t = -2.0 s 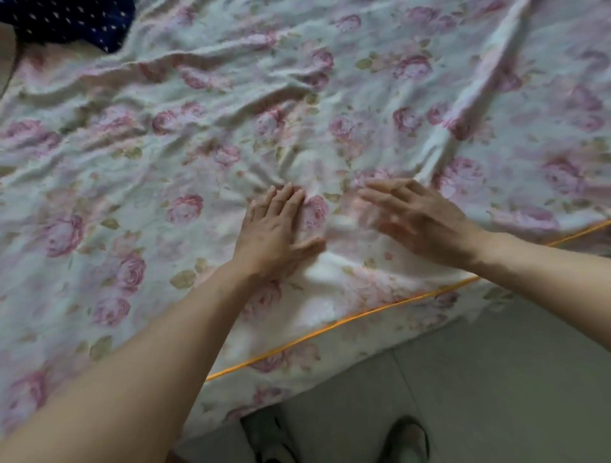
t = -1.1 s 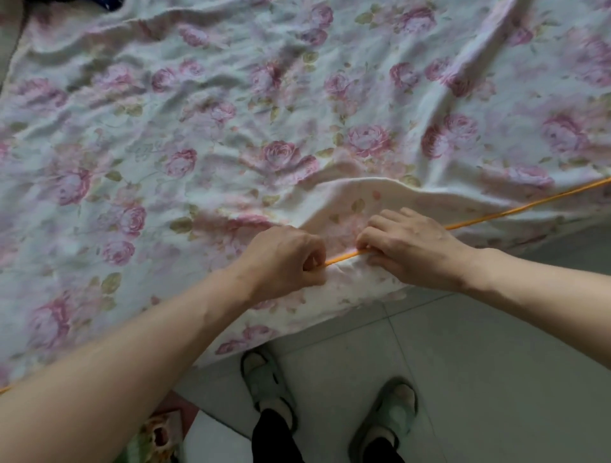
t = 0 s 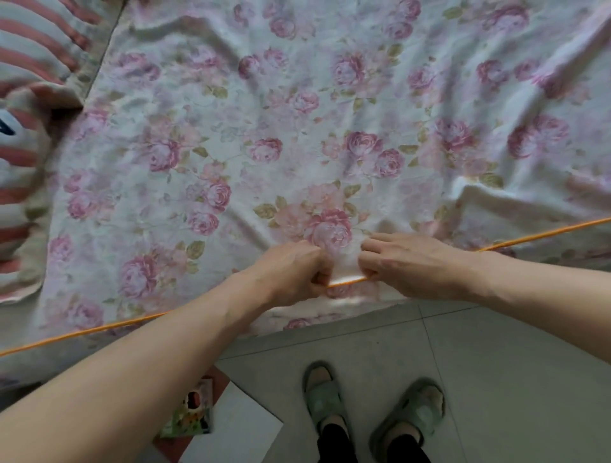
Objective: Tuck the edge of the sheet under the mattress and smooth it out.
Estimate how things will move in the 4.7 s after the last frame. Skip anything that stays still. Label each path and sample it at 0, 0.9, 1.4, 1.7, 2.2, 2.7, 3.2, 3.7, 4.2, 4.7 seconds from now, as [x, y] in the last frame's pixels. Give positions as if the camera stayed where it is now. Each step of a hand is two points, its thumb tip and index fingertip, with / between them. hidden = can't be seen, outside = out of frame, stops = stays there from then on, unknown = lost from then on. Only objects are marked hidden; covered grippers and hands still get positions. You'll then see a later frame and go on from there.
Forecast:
pink floral bed sheet with orange piping: [305, 143] [510, 94] [605, 73] outside [604, 49] outside outside outside outside outside
left hand: [322, 288]/[319, 285] [592, 239]/[597, 228] outside outside outside outside outside outside outside outside
right hand: [376, 269]/[376, 272] outside/[601, 232] outside outside outside outside outside outside outside outside

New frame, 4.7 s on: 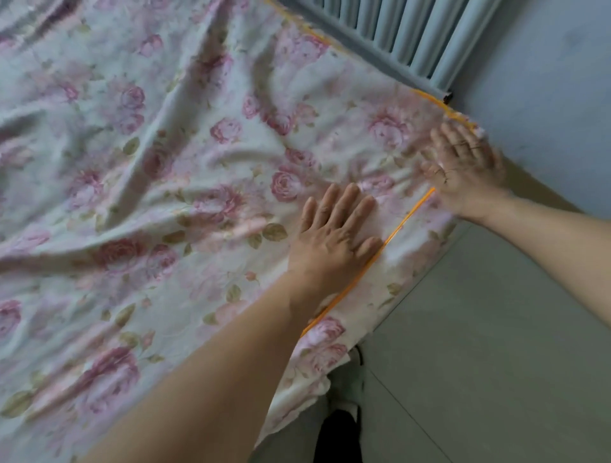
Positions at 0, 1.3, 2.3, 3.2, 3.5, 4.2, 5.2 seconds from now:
pink floral bed sheet with orange piping: [191, 191] [250, 124] [267, 134] [329, 126] [332, 117] [354, 119] [247, 90]
left hand: [376, 233]/[369, 192] [450, 187]/[448, 188] [497, 144]/[473, 169] [497, 146]/[474, 159] [479, 166]/[476, 169] [482, 164]/[488, 169] [291, 187]/[259, 182]
right hand: [423, 161]/[435, 131] [478, 153]/[474, 160] [474, 179]/[483, 183] [468, 179]/[473, 188] [462, 189]/[463, 199] [468, 216]/[464, 221] [398, 136]/[385, 101]

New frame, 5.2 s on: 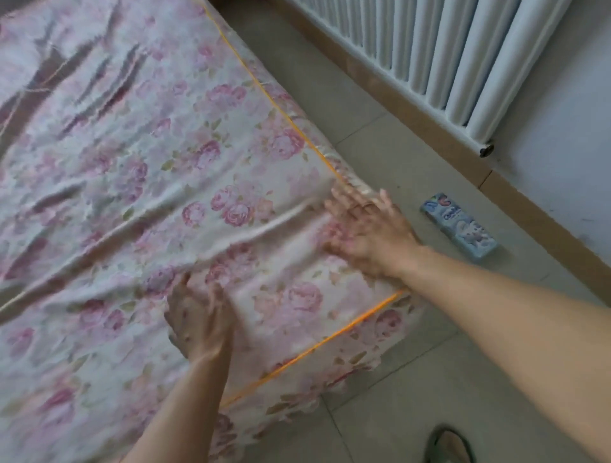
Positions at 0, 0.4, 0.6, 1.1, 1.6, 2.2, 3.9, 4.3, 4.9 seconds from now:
pink floral bed sheet with orange piping: [162, 210] [118, 248] [86, 270] [121, 254] [104, 223] [112, 200] [80, 211] [33, 228] [21, 263]
left hand: [208, 283]/[186, 273] [259, 246]/[232, 229] unknown
right hand: [322, 243]/[326, 199] [295, 230]/[296, 196] [190, 317]/[178, 300] [200, 205]/[199, 178] [140, 221]/[129, 217] [170, 155]/[166, 136] [115, 145]/[108, 134] [78, 159]/[67, 155] [28, 205]/[15, 205]

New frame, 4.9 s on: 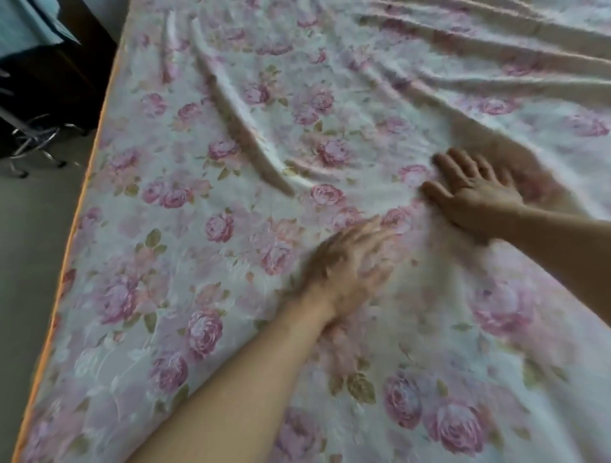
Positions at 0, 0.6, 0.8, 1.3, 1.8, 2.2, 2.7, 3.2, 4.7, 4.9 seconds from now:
pink floral bed sheet with orange piping: [325, 200] [367, 158] [393, 150] [485, 163] outside outside outside outside outside outside
left hand: [391, 260]/[390, 228] [434, 179]/[410, 153] [480, 177]/[473, 149] [591, 227]/[575, 186] outside outside outside outside outside outside
right hand: [426, 182]/[437, 155] [484, 170]/[495, 143] [490, 170]/[494, 142] outside outside outside outside outside outside outside

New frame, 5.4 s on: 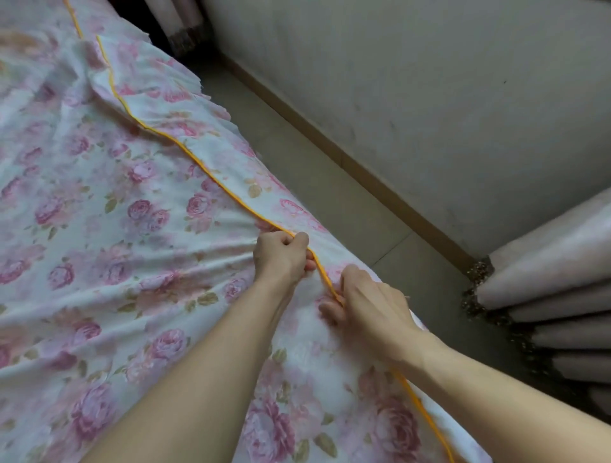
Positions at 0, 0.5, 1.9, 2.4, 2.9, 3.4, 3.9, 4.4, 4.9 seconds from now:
pink floral bed sheet with orange piping: [153, 258] [149, 269] [168, 294] [139, 297] [108, 398] outside outside outside [168, 454]
left hand: [300, 244]/[305, 253] [309, 243]/[315, 254] [373, 292]/[372, 330] [363, 279]/[357, 296] [341, 319]/[349, 306] [404, 457]/[404, 441] outside outside [405, 380]/[380, 360]
right hand: [333, 294]/[348, 289] [360, 288]/[362, 280] [410, 337]/[430, 348] [409, 336]/[408, 326] [384, 369]/[372, 378] outside [446, 446]/outside [495, 428]/[496, 457] [358, 323]/[357, 299]

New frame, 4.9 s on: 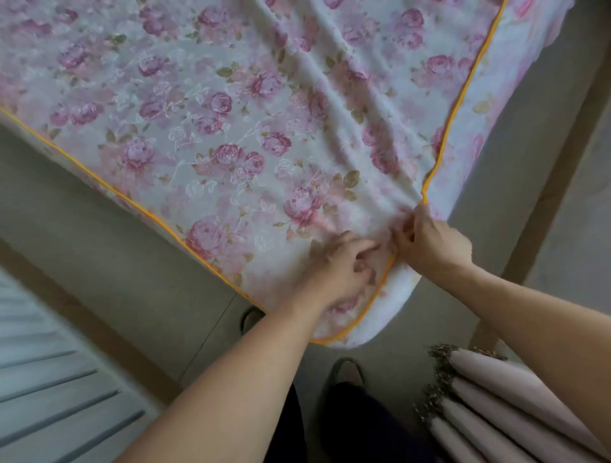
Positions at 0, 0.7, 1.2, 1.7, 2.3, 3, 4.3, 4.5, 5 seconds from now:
pink floral bed sheet with orange piping: [277, 124] [302, 93] [317, 74] [345, 48] [335, 57] [367, 23] outside outside outside
left hand: [375, 267]/[379, 249] [409, 184]/[422, 163] [464, 104]/[448, 108] [463, 100]/[454, 106] [477, 110]/[471, 123] [494, 47]/[487, 58] outside outside outside
right hand: [399, 227]/[417, 222] [423, 203]/[431, 215] [468, 101]/[452, 85] [472, 88]/[463, 91] [500, 110]/[487, 108] [522, 22]/[508, 18] [528, 22]/[529, 23] outside outside

